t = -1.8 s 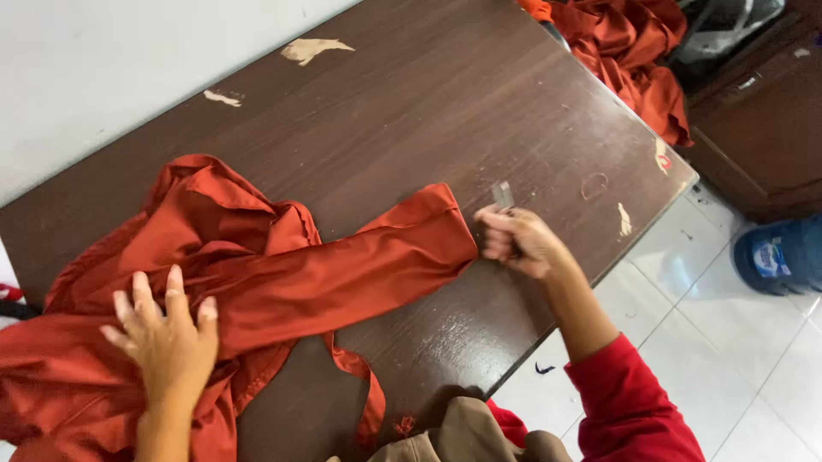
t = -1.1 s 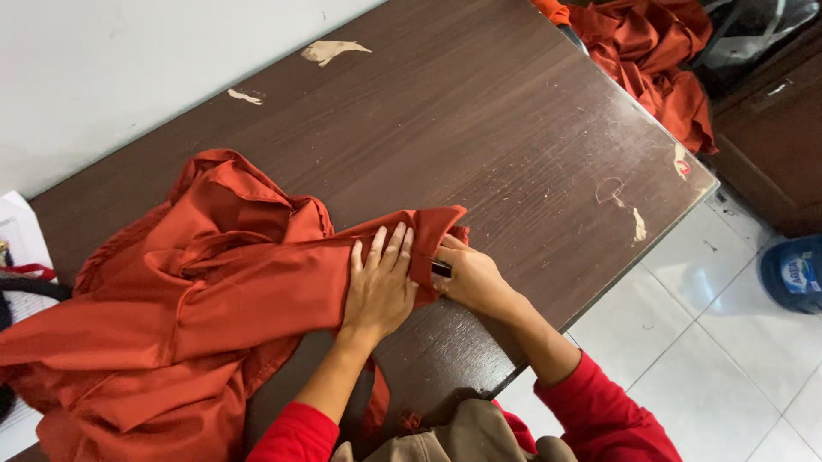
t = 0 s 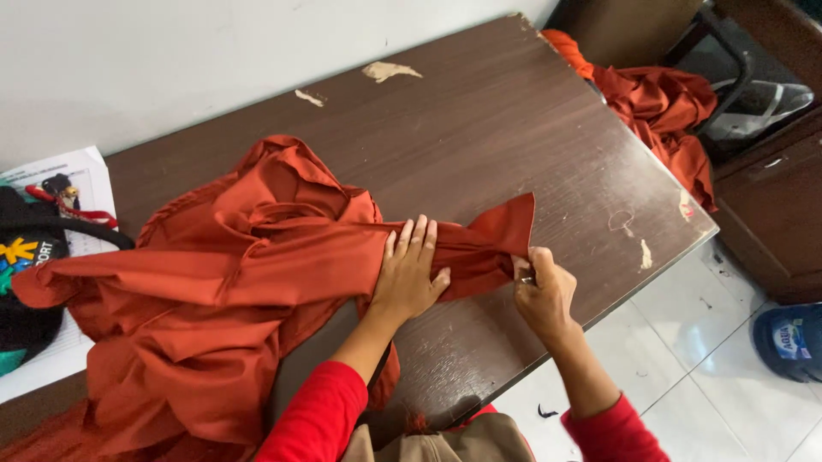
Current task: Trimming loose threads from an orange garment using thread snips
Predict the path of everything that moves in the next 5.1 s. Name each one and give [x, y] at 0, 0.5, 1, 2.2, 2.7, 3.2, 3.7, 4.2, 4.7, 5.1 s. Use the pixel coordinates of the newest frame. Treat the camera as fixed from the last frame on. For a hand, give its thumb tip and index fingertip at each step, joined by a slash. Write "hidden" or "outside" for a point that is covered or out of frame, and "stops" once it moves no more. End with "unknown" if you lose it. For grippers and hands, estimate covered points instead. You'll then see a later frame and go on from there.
orange long-sleeved shirt: [244, 282] [248, 280] [236, 287] [233, 297] [347, 218] [418, 168] [375, 197] [347, 232] [284, 207] [285, 178]
thread snips: [527, 277] [549, 239] [493, 302] [265, 339] hidden hidden hidden hidden hidden [503, 158]
left hand: [447, 274]/[435, 224] [455, 271]/[439, 226] [417, 296]/[417, 293] outside outside/[233, 442] [104, 442]/[112, 428] [222, 317]/[194, 300] [130, 294]/[127, 307] outside [98, 313]/[111, 295]
right hand: [521, 259]/[525, 260] [517, 239]/[530, 226] [457, 295]/[454, 287] [239, 374]/[232, 328] unknown

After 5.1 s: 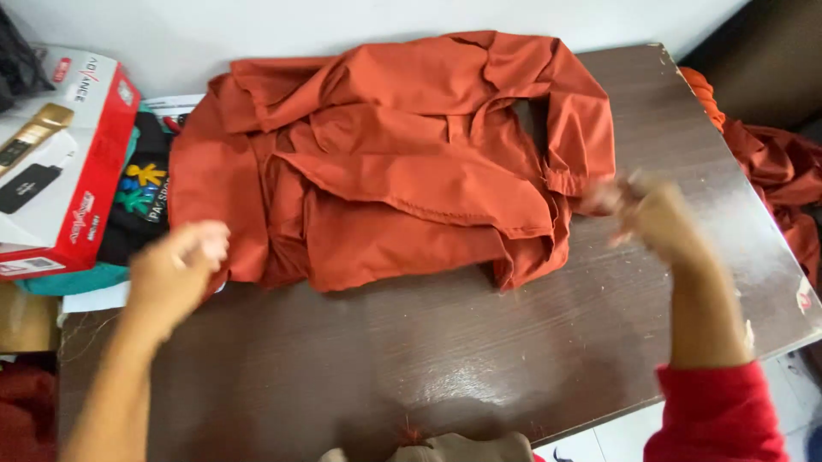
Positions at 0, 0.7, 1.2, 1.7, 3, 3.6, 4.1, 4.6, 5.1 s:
orange long-sleeved shirt: [398, 160] [410, 178] [425, 182] [410, 187] [404, 222] [420, 212] [410, 220] [412, 223] [406, 235]
thread snips: [629, 193] hidden hidden [610, 276] hidden [426, 289] [596, 285] [548, 263] [398, 436]
clump of orange thread scraps: [411, 435] [411, 435] [411, 435] [411, 435] [411, 435] [411, 435] [411, 435] [411, 435] [484, 418]
left hand: [212, 246]/[223, 232] [268, 242]/[266, 227] [228, 244]/[217, 235] [240, 290]/[238, 282] [252, 368]/[261, 350] [283, 350]/[281, 340] [309, 347]/[308, 327] [361, 402]/[354, 366] [346, 377]/[347, 382]
right hand: [605, 209]/[593, 194] [573, 254]/[576, 228] [607, 255]/[608, 229] [607, 284]/[602, 270] [511, 353]/[505, 336] [444, 303]/[440, 269] [592, 293]/[587, 273] [541, 277]/[545, 256] [392, 446]/[390, 427]

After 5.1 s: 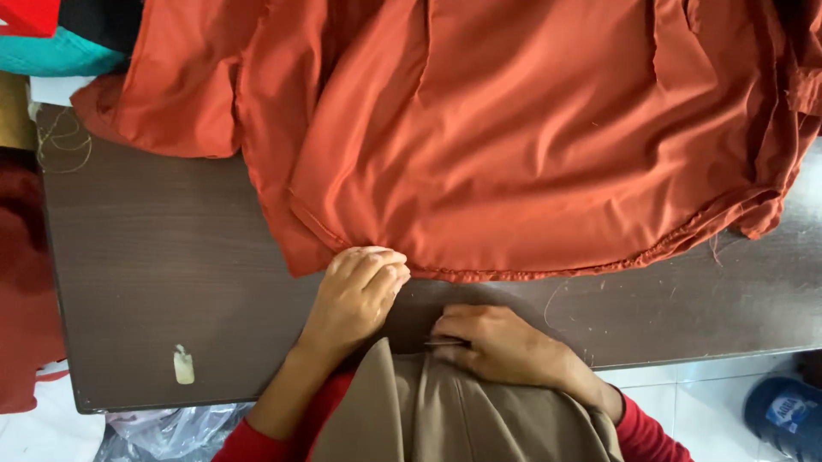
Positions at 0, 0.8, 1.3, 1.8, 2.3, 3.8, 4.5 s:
orange long-sleeved shirt: [527, 103] [525, 98] [527, 96] [524, 91] [527, 86] outside [557, 1]
thread snips: [447, 343] [745, 327] [463, 266] [482, 240] [504, 159] [471, 115] [459, 132]
clump of orange thread scraps: [538, 347] [802, 373] [804, 372] [804, 372] [804, 372] hidden hidden
left hand: [402, 272]/[402, 276] [407, 276]/[403, 272] [411, 282]/[411, 272] [424, 284]/[415, 275] [432, 173]/[439, 138] [400, 121]/[405, 122] [405, 92]/[404, 98]
right hand: [440, 352]/[437, 331] [710, 315]/[685, 318] [453, 278]/[446, 241] [463, 252]/[465, 216] [486, 164]/[510, 126] [466, 123]/[461, 93] [433, 130]/[441, 108]

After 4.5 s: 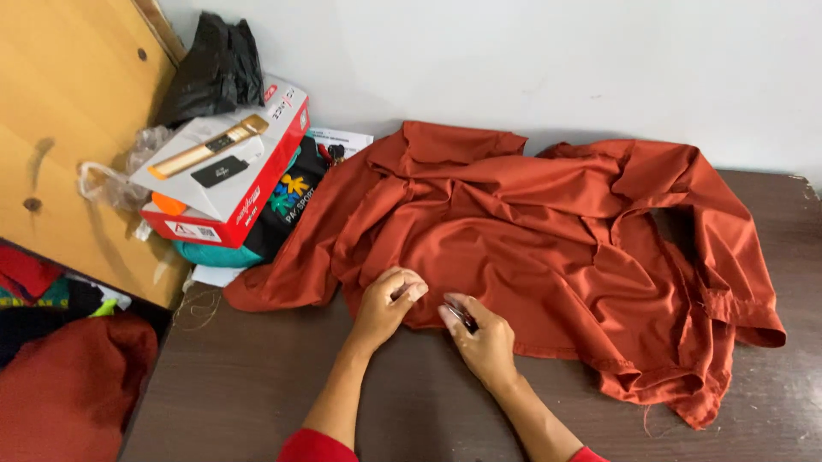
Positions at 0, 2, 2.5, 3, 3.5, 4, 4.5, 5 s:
orange long-sleeved shirt: [514, 244] [499, 252] [490, 222] [503, 232] [500, 224] [503, 234] [517, 236] [517, 235]
thread snips: [461, 316] hidden [476, 330] [461, 323] [452, 330] [438, 332] [438, 326] [441, 321]
right hand: [443, 313]/[449, 299] [542, 259]/[545, 253] [460, 320]/[462, 341] [447, 318]/[456, 341] [441, 328]/[448, 340] [432, 331]/[435, 327] [429, 321]/[435, 322] [431, 314]/[439, 323]

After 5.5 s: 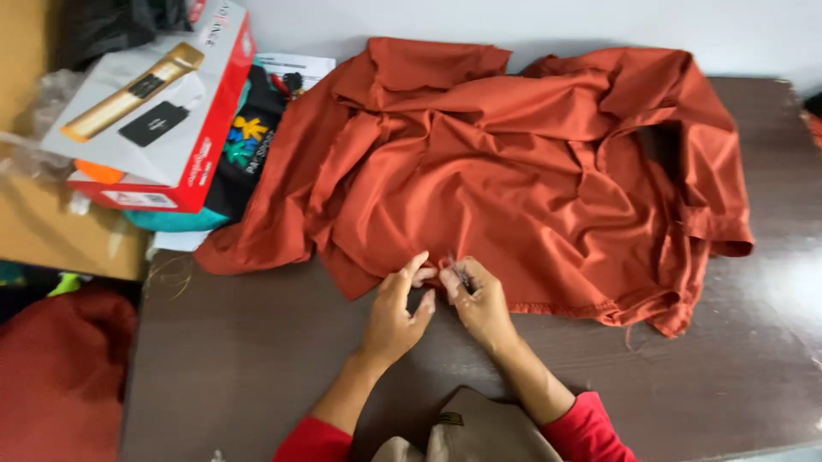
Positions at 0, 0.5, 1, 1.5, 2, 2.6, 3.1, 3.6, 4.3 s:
orange long-sleeved shirt: [495, 173] [489, 170] [493, 173] [492, 170] [495, 178] [455, 188] [458, 181] [459, 172] [455, 174]
thread snips: [462, 278] [460, 279] [454, 292] [458, 294] [699, 325] [621, 326] [591, 276] [569, 291] [539, 312]
left hand: [433, 290]/[426, 251] [432, 287]/[433, 279] [427, 276]/[426, 273] [426, 284]/[424, 286] [400, 278]/[405, 240] [362, 267]/[361, 232] [407, 268]/[403, 228] [477, 318]/[491, 282] [503, 322]/[521, 287]
right hand: [439, 267]/[439, 274] [437, 279]/[439, 280] [445, 299]/[452, 289] [451, 300]/[455, 296] [671, 311]/[660, 331] [609, 326]/[614, 308] [588, 279]/[592, 253] [525, 388]/[509, 339] [528, 323]/[537, 293]

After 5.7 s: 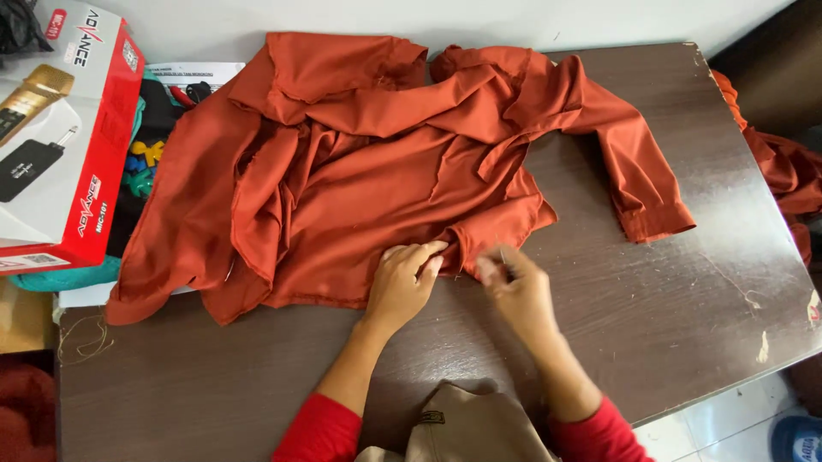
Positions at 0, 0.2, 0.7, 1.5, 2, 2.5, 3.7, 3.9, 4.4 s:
thread snips: [503, 267] [464, 275] [721, 376] [497, 235] [495, 237] [452, 258] [446, 252] stops
left hand: [442, 261]/[447, 245] [436, 255]/[444, 239] [432, 257]/[432, 231] [403, 230]/[415, 227] stops
right hand: [472, 266]/[477, 254] [451, 284]/[461, 275] [689, 384]/[659, 375] [471, 246]/[467, 232] [465, 227]/[486, 214] [436, 241]/[440, 247] [437, 259]/[445, 255] stops

